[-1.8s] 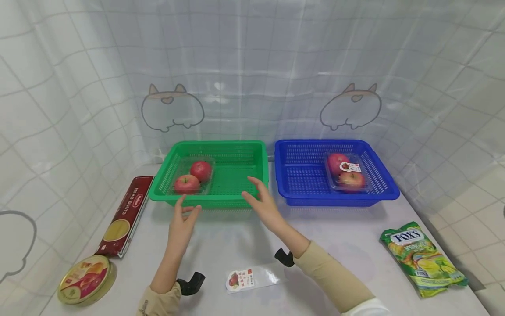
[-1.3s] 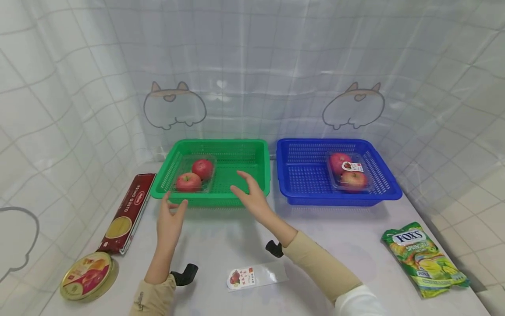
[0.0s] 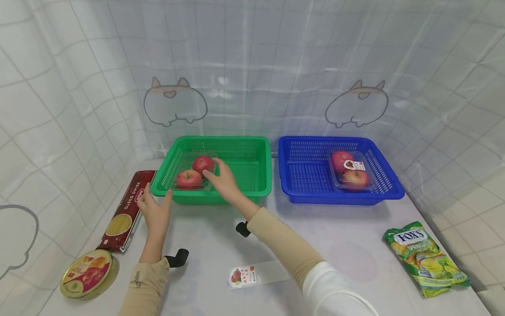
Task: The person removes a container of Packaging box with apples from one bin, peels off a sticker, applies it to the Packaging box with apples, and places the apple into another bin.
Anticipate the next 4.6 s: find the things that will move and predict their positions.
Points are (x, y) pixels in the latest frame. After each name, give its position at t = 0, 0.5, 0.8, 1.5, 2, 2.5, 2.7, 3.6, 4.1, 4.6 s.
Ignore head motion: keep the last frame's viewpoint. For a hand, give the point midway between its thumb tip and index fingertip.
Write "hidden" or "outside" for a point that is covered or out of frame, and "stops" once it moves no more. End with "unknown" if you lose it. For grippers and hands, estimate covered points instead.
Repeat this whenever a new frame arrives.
clear plastic box of two apples: (196, 173) (196, 173) (196, 173) (196, 174) (196, 173) (196, 174) (196, 174) (197, 173) (199, 169) (203, 164)
right hand: (200, 163) (197, 163) (198, 166) (201, 170) (199, 169) (198, 171) (197, 171) (202, 170) (204, 166) (210, 162)

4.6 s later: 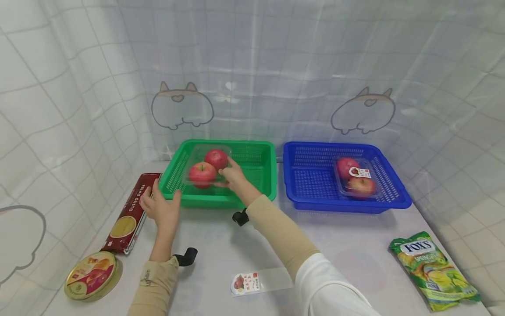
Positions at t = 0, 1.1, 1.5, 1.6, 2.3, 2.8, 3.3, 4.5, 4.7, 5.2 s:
clear plastic box of two apples: (208, 168) (215, 161) (218, 161) (220, 162) (235, 173) (246, 183) (257, 187) (274, 227) (275, 230) (276, 232)
left hand: (159, 185) (187, 164) (189, 163) (189, 163) (196, 168) (206, 171) (215, 171) (235, 214) (237, 218) (241, 219)
right hand: (216, 165) (222, 158) (227, 159) (232, 157) (258, 144) (263, 159) (278, 171) (298, 214) (298, 219) (296, 222)

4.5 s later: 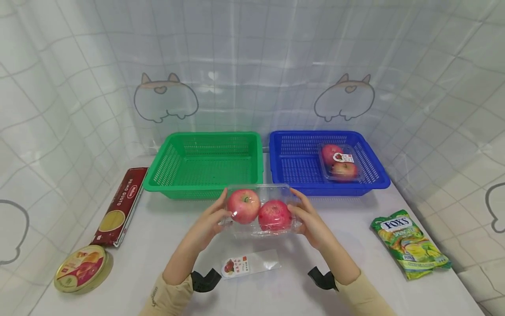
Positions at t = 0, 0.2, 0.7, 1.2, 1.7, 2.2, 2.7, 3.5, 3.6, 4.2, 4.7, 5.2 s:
white fruit label sticker: (236, 265) (236, 265) (236, 265) (236, 265) (236, 265) (236, 265) (241, 265) (243, 269) (244, 266) (251, 254) (251, 262) (254, 264)
left hand: (222, 202) (224, 206) (229, 208) (230, 210) (229, 211) (214, 231) (232, 271) (241, 264) (241, 260) (238, 248) (244, 255) (240, 260)
right hand: (283, 199) (283, 204) (283, 208) (281, 208) (283, 209) (287, 205) (260, 225) (237, 253) (238, 251) (243, 249) (242, 259) (247, 259)

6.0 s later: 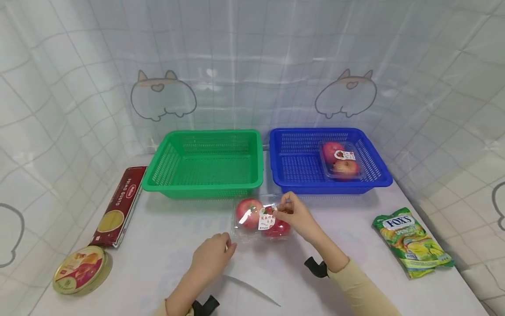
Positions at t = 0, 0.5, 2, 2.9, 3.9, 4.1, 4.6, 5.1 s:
clear plastic box of two apples: (263, 219) (263, 219) (263, 219) (263, 217) (272, 216) (275, 213) (280, 209) (281, 192)
white fruit label sticker: (267, 219) (261, 211) (261, 213) (261, 213) (274, 210) (278, 207) (284, 201) (284, 184)
left hand: (228, 248) (251, 212) (250, 211) (234, 203) (230, 199) (235, 201) (244, 205) (249, 193)
right hand: (270, 211) (258, 211) (259, 213) (278, 206) (290, 191) (293, 183) (297, 169) (309, 165)

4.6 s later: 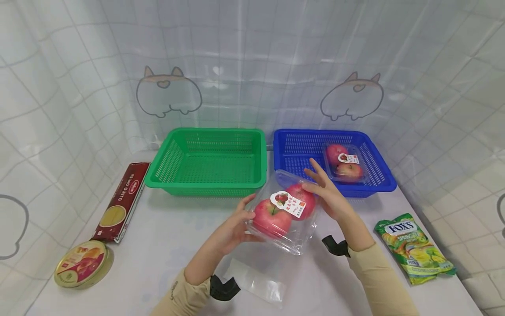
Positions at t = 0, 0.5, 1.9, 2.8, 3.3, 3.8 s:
clear plastic box of two apples: (285, 212) (287, 194) (310, 154) (304, 160) (301, 164) hidden
white fruit label sticker: (288, 204) (289, 187) (315, 144) (305, 154) (302, 158) hidden
left hand: (249, 206) (253, 195) (277, 158) unknown
right hand: (302, 172) (314, 168) (325, 157) (314, 162) (311, 165) unknown

